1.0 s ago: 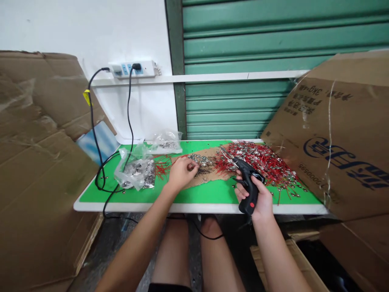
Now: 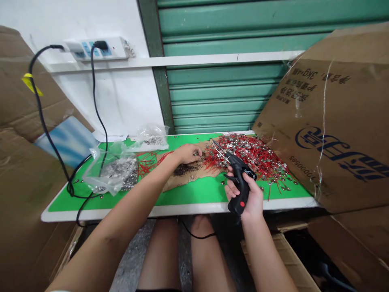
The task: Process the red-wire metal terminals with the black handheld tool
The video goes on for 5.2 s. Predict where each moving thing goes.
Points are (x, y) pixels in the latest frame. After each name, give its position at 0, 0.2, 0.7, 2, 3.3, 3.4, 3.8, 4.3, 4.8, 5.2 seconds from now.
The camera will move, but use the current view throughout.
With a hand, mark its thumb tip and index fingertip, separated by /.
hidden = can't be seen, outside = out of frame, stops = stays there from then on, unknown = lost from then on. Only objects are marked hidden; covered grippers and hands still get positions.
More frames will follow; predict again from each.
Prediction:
black soldering gun: (239, 175) (239, 175) (239, 176) (236, 176) (213, 174) stops
left hand: (197, 157)/(201, 157) (197, 157)/(200, 158) (184, 165)/(185, 165) (166, 161)/(167, 163) (166, 174)/(166, 176) stops
right hand: (242, 172)/(234, 168) (242, 172)/(234, 168) (241, 173)/(234, 168) (238, 173)/(230, 170) (203, 172)/(202, 182) stops

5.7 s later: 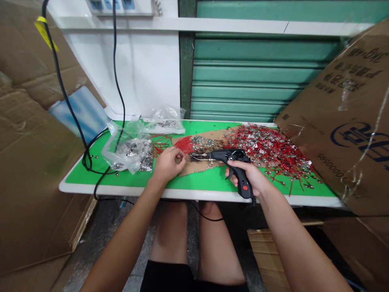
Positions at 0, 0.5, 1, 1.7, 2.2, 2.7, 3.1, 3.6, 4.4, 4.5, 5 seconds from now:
black soldering gun: (237, 164) (238, 164) (238, 164) (252, 164) (255, 164) (259, 161) (263, 162) (260, 161) stops
left hand: (183, 158)/(183, 159) (184, 157)/(183, 158) (184, 158)/(183, 158) (184, 158)/(183, 159) (183, 158)/(183, 159) (192, 152)/(192, 154) (217, 134)/(212, 145) (210, 143)/(210, 143) (198, 152)/(196, 153) (196, 149)/(194, 147) (197, 155)/(197, 154)
right hand: (227, 162)/(227, 170) (227, 160)/(222, 169) (227, 161)/(222, 167) (249, 159)/(237, 156) (253, 159)/(241, 156) (260, 157)/(247, 154) (264, 158)/(254, 153) (260, 157)/(253, 153) stops

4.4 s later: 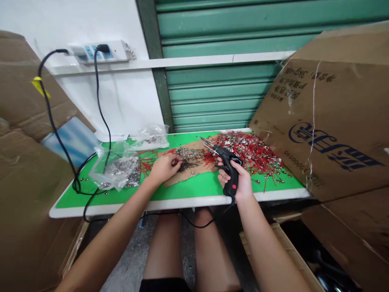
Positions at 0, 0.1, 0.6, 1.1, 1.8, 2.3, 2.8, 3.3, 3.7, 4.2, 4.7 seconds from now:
black soldering gun: (230, 165) (230, 165) (229, 165) (230, 165) (227, 164) (219, 168) stops
left hand: (180, 162)/(179, 163) (177, 160)/(177, 158) (180, 165)/(181, 164) (170, 159)/(169, 157) (171, 162)/(172, 162) (171, 168)/(172, 165) (170, 168)/(171, 169) stops
right hand: (229, 160)/(221, 158) (229, 160)/(221, 158) (228, 160)/(221, 158) (227, 160)/(220, 158) (227, 160)/(219, 158) (214, 164)/(208, 166) (207, 166)/(203, 176) (205, 167)/(203, 177) (205, 166)/(205, 177) stops

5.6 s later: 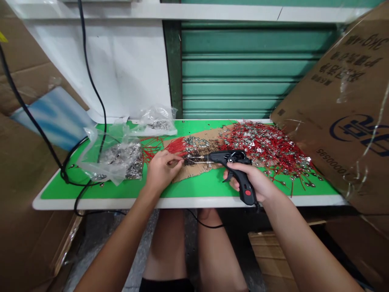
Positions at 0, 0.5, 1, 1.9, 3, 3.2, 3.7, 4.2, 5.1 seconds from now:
black soldering gun: (238, 169) (238, 169) (238, 169) (244, 168) (260, 167) (261, 167) (259, 165) stops
red wire with metal terminal: (184, 160) (184, 160) (184, 160) (184, 159) (185, 160) (189, 154) hidden hidden hidden
left hand: (181, 160)/(181, 161) (182, 160)/(179, 163) (182, 160)/(180, 162) (182, 161)/(180, 163) (182, 161)/(181, 163) (191, 152)/(189, 154) (200, 144)/(198, 143) (198, 146)/(198, 145) (195, 145)/(195, 144)
right hand: (226, 163)/(226, 176) (225, 164)/(228, 176) (226, 162)/(224, 174) (235, 161)/(224, 161) (258, 160)/(246, 154) (262, 160)/(250, 154) (258, 158)/(247, 152) stops

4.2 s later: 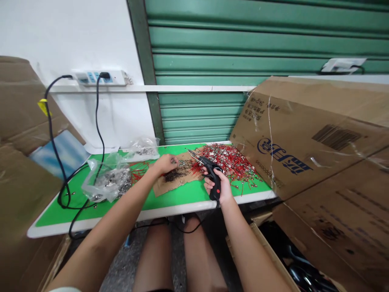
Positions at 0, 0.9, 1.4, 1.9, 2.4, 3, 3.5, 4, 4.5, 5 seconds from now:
black soldering gun: (213, 173) (214, 174) (215, 175) (214, 175) (214, 174) (213, 174) (210, 174) (202, 176) stops
left hand: (176, 165)/(177, 164) (173, 164)/(173, 164) (173, 174)/(173, 174) (169, 175)/(171, 173) (167, 176)/(168, 176) (159, 170)/(159, 169) (156, 170)/(156, 171) (163, 180)/(161, 183) stops
right hand: (212, 169)/(207, 167) (212, 169)/(206, 167) (212, 169)/(207, 167) (212, 169)/(206, 167) (212, 169)/(206, 167) (211, 169)/(206, 167) (208, 170)/(202, 169) (196, 174)/(194, 184) (192, 176)/(192, 186) (192, 176)/(192, 186)

